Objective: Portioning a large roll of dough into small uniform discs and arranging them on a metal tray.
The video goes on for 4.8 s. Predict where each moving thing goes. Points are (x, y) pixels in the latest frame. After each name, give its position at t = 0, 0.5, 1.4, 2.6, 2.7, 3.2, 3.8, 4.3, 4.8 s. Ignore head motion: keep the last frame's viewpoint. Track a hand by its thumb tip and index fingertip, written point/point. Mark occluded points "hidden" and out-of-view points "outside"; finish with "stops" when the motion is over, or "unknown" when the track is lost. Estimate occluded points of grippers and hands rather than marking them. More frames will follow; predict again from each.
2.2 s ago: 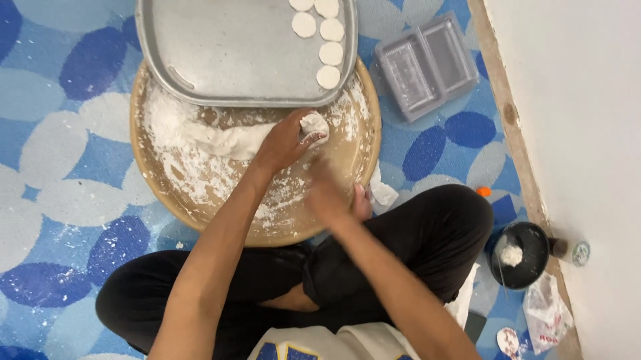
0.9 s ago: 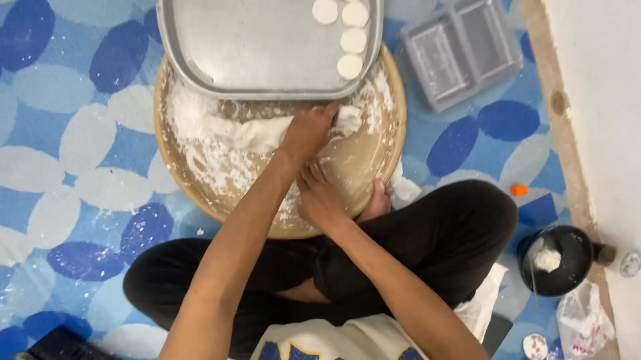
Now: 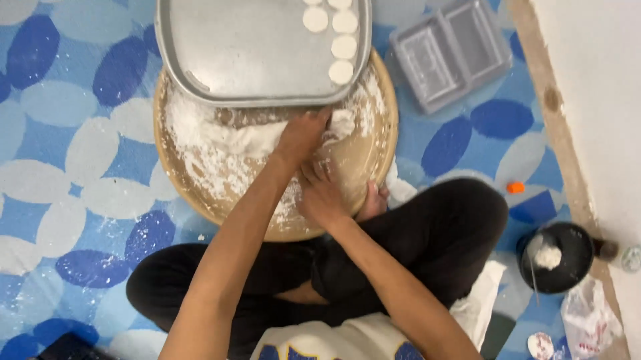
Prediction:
long roll of white dough: (274, 135) (288, 135) stops
left hand: (324, 142)/(325, 117) (254, 161)/(258, 122) (270, 215)/(259, 187) (277, 206)/(240, 181) (275, 204)/(238, 181) (293, 214)/(264, 193) (298, 210)/(274, 189) (280, 207)/(260, 187) (267, 217)/(251, 183)
right hand: (298, 201)/(298, 173) (291, 210)/(285, 179) (295, 210)/(298, 180) (324, 195)/(304, 163) (327, 188)/(313, 156) (322, 188)/(320, 152) (321, 189)/(317, 153) (319, 198)/(300, 171) (326, 201)/(299, 179)

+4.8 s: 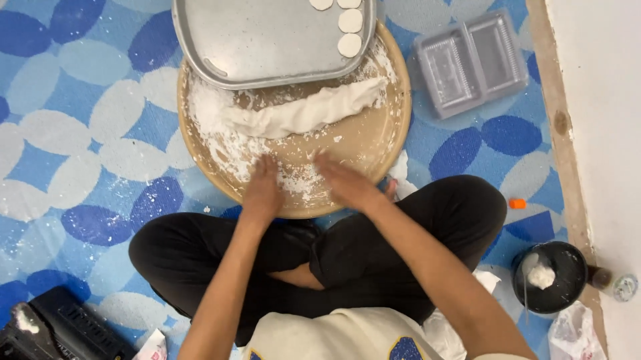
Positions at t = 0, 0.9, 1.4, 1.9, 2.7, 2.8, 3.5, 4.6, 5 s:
left hand: (280, 193)/(269, 158) (277, 194)/(268, 158) (276, 195)/(267, 158) (276, 196)/(268, 158) (276, 195)/(267, 161) (277, 196)/(269, 161) (276, 196)/(268, 162) (313, 200)/(299, 182) (310, 198)/(297, 177)
right hand: (339, 186)/(316, 161) (361, 178)/(333, 172) (351, 181)/(323, 177) (347, 181)/(316, 183) (325, 189)/(300, 180) (324, 185)/(298, 178) (323, 194)/(295, 176) (324, 194)/(306, 178) (327, 190)/(307, 173)

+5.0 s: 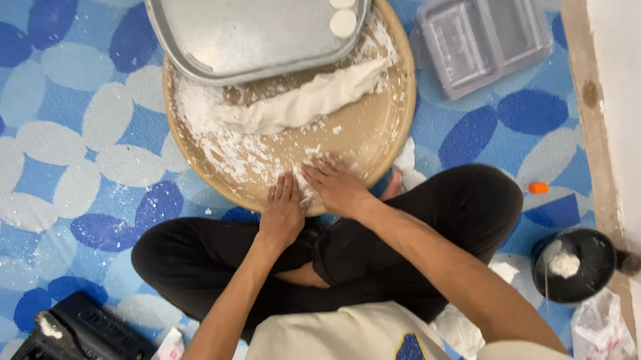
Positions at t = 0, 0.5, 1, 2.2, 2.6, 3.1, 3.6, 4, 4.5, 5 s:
left hand: (307, 198)/(293, 177) (299, 193)/(293, 175) (294, 185)/(295, 181) (299, 183)/(301, 187) (291, 183)/(289, 190) (301, 182)/(297, 188) (298, 179)/(292, 181) stops
right hand: (324, 188)/(303, 171) (321, 182)/(307, 174) (317, 181)/(313, 184) (321, 182)/(316, 190) (364, 145)/(359, 143) (404, 90)/(403, 82) (407, 85)/(404, 82) (404, 91)/(407, 80) (419, 82)/(415, 74) (457, 56)/(458, 52)

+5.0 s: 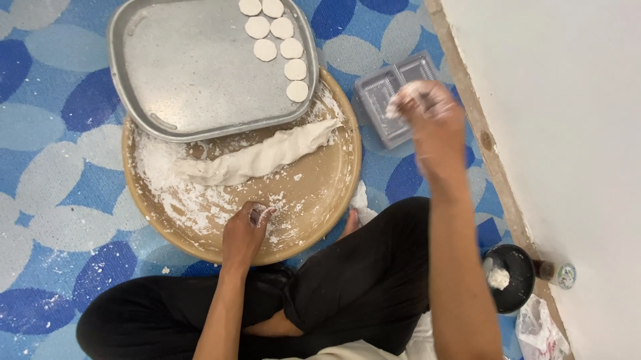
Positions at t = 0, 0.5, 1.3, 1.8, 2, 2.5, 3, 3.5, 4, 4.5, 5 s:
small piece of white dough: hidden hidden hidden hidden hidden hidden hidden (335, 121) (335, 118) (362, 83) (319, 165)
left hand: (272, 212)/(262, 214) (268, 215)/(256, 214) (275, 213)/(262, 210) (183, 163)/(179, 171) (144, 126)/(130, 133) (160, 136)/(149, 141) (303, 160)/(298, 133) (327, 139)/(322, 120) (326, 135)/(324, 116) (335, 134)/(322, 112) (266, 155)/(275, 143)
right hand: (401, 96)/(402, 93) (473, 47)/(472, 43) (370, 33)/(367, 29) (345, 59)/(345, 45) (320, 75)/(326, 65) (319, 69)/(321, 56) (340, 128)/(331, 116) (332, 130)/(333, 120) (332, 129)/(331, 118) (358, 92)/(366, 82) (319, 173)/(315, 150)

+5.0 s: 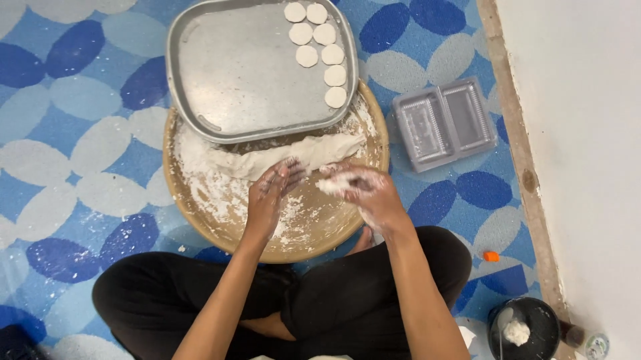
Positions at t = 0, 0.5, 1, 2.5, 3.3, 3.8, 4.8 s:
small piece of white dough: (334, 185) (316, 224) (327, 204) hidden (275, 213) (276, 215) (299, 217)
left hand: (285, 168)/(296, 157) (290, 206)/(293, 182) (293, 182)/(279, 154) (387, 46)/(384, 45) (287, 223)/(270, 201) (268, 223)/(267, 208) (285, 212)/(286, 205)
right hand: (332, 193)/(333, 170) (322, 234)/(317, 223) (331, 216)/(327, 202) (325, 195)/(315, 185) (286, 219)/(287, 205) (273, 233)/(278, 212) (312, 231)/(303, 201)

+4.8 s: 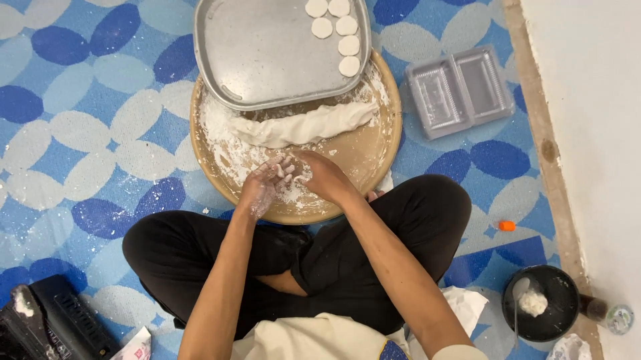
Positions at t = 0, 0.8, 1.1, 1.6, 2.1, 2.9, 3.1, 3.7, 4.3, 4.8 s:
small piece of white dough: (291, 171) (282, 168) (285, 160) (322, 148) (329, 138) (311, 162) (294, 164) hidden hidden hidden
left hand: (279, 167)/(281, 162) (280, 167)/(282, 164) (267, 161)/(272, 151) (301, 188)/(294, 162) (316, 183)/(294, 160) (287, 162)/(284, 158) (274, 157)/(287, 159) (248, 153)/(252, 150) stops
right hand: (302, 183)/(296, 156) (282, 188)/(275, 159) (293, 170)/(285, 152) (320, 153)/(315, 135) (325, 144)/(323, 125) (312, 162)/(304, 145) (296, 172)/(289, 154) (310, 181)/(298, 150) (306, 194)/(293, 166) (288, 195)/(282, 164)

